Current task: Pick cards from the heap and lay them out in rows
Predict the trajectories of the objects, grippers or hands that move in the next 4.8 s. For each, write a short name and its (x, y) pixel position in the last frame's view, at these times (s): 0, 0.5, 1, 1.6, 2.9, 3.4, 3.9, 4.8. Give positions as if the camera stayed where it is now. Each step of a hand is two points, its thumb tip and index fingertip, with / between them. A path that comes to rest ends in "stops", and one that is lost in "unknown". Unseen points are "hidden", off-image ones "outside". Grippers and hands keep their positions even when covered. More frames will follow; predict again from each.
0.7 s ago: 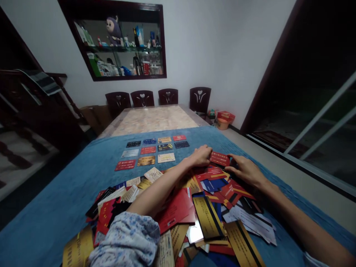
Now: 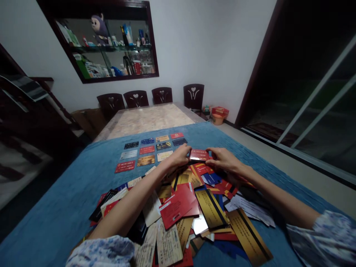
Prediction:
red card with gold lettering: (199, 155) (170, 158) (140, 164) (121, 167) stops
left hand: (188, 160)/(192, 155) (161, 164)/(165, 155) (135, 170)/(139, 160) (116, 175)/(121, 165) (117, 176)/(122, 167) (118, 173)/(121, 164) (120, 168)/(122, 161) (162, 206)/(161, 200)
right hand: (206, 161)/(204, 153) (179, 163)/(178, 155) (152, 169)/(153, 161) (133, 172)/(135, 163) (132, 172)/(136, 165) (131, 170)/(133, 163) (153, 147)/(153, 150) (181, 204)/(179, 195)

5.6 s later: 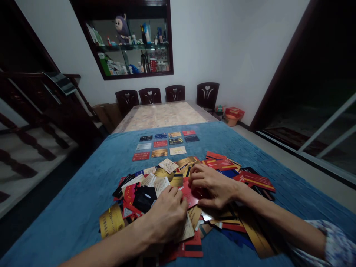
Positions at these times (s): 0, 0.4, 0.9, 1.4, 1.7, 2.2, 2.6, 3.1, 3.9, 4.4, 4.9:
red card with round logo: (190, 193) (190, 190) (188, 177) (188, 173) (187, 173) (188, 166) (189, 161) (190, 163) (191, 163) (191, 159) (190, 156)
left hand: (185, 210)/(183, 208) (188, 208)/(185, 211) (177, 176)/(182, 178) (173, 175)/(183, 173) (173, 173)/(183, 171) (177, 169)/(180, 169) (179, 171)/(181, 172) (175, 167)/(179, 161) (181, 163)/(187, 160) (181, 160)/(186, 156) (184, 165)/(188, 153)
right hand: (199, 202)/(196, 196) (196, 203)/(197, 198) (198, 177)/(192, 178) (200, 176)/(195, 175) (197, 176)/(195, 175) (191, 175)/(186, 170) (192, 165)/(189, 166) (200, 160)/(195, 161) (196, 164)/(192, 157) (197, 162)/(193, 152) (198, 162)/(194, 151)

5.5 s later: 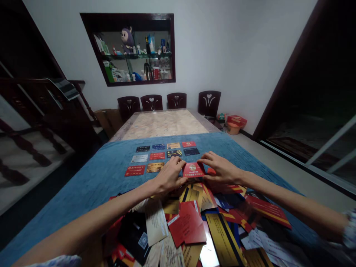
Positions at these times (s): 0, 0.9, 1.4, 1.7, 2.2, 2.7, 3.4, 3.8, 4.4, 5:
red card with round logo: (192, 170) (191, 143) stops
red card with gold lettering: hidden hidden hidden hidden hidden hidden hidden (214, 184) (218, 184) (221, 179)
left hand: (186, 178)/(187, 168) (185, 148)/(185, 144) (186, 146)/(185, 144) (185, 147)/(184, 146) (184, 147)/(183, 147) (184, 144)/(183, 143) (200, 160)/(200, 158) (211, 181)/(208, 179) (216, 188)/(209, 186) (215, 184)/(211, 187)
right hand: (203, 175)/(196, 165) (196, 148)/(193, 144) (197, 145)/(193, 144) (196, 146)/(194, 145) (196, 146)/(192, 144) (199, 145)/(194, 139) (219, 167)/(213, 165) (220, 192)/(210, 180) (222, 189)/(219, 187) (230, 184)/(225, 181)

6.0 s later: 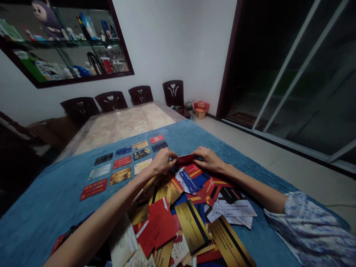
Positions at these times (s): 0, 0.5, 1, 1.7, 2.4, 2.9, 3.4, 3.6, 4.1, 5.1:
red card with gold lettering: (185, 159) (184, 157) (182, 151) (185, 158) (182, 155) (182, 155) (182, 156) (182, 156) (182, 156) (181, 159)
left hand: (173, 160)/(179, 162) (173, 158)/(177, 158) (178, 161)/(182, 161) (176, 159)/(179, 160) (172, 161)/(177, 152) (173, 163)/(176, 155) stops
right hand: (194, 160)/(191, 160) (191, 160)/(193, 162) (189, 149)/(188, 151) (188, 154)/(186, 154) (191, 157)/(184, 149) (190, 159)/(183, 148) (189, 159)/(184, 149) (189, 159)/(183, 149) (189, 160)/(183, 150) (187, 164)/(184, 156)

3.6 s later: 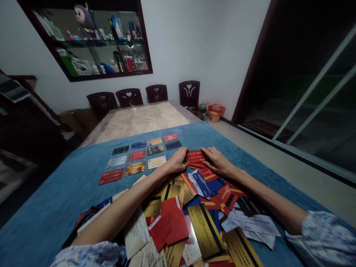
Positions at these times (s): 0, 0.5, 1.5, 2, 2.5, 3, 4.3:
red card with gold lettering: (195, 156) (195, 157) (193, 160) (191, 159) (176, 157) (149, 154) (136, 159)
left hand: (186, 164)/(190, 155) (187, 164)/(189, 156) (189, 166)/(190, 157) (187, 165)/(187, 158) (171, 162)/(171, 158) (143, 160)/(144, 155) (129, 165)/(132, 162)
right hand: (203, 161)/(197, 150) (202, 161)/(197, 150) (201, 165)/(197, 157) (199, 162)/(195, 155) (185, 160)/(183, 153) (157, 157)/(159, 152) (145, 160)/(147, 156)

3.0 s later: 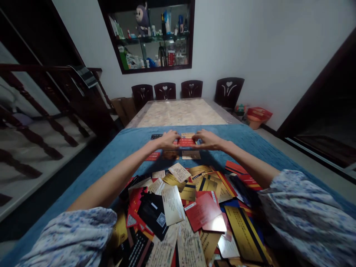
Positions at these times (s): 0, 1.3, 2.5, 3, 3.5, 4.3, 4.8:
red card with gold lettering: (187, 142) (171, 145) stops
left hand: (179, 147)/(179, 143) (163, 148)/(166, 147) (164, 149)/(167, 144) (163, 147)/(171, 138) (165, 171)/(181, 166) (172, 173)/(173, 175) (170, 174)/(170, 177)
right hand: (193, 147)/(194, 143) (178, 148)/(179, 145) (177, 146)/(177, 142) (191, 150)/(187, 145) (188, 170)/(183, 167) (181, 180)/(183, 173) (186, 180)/(188, 176)

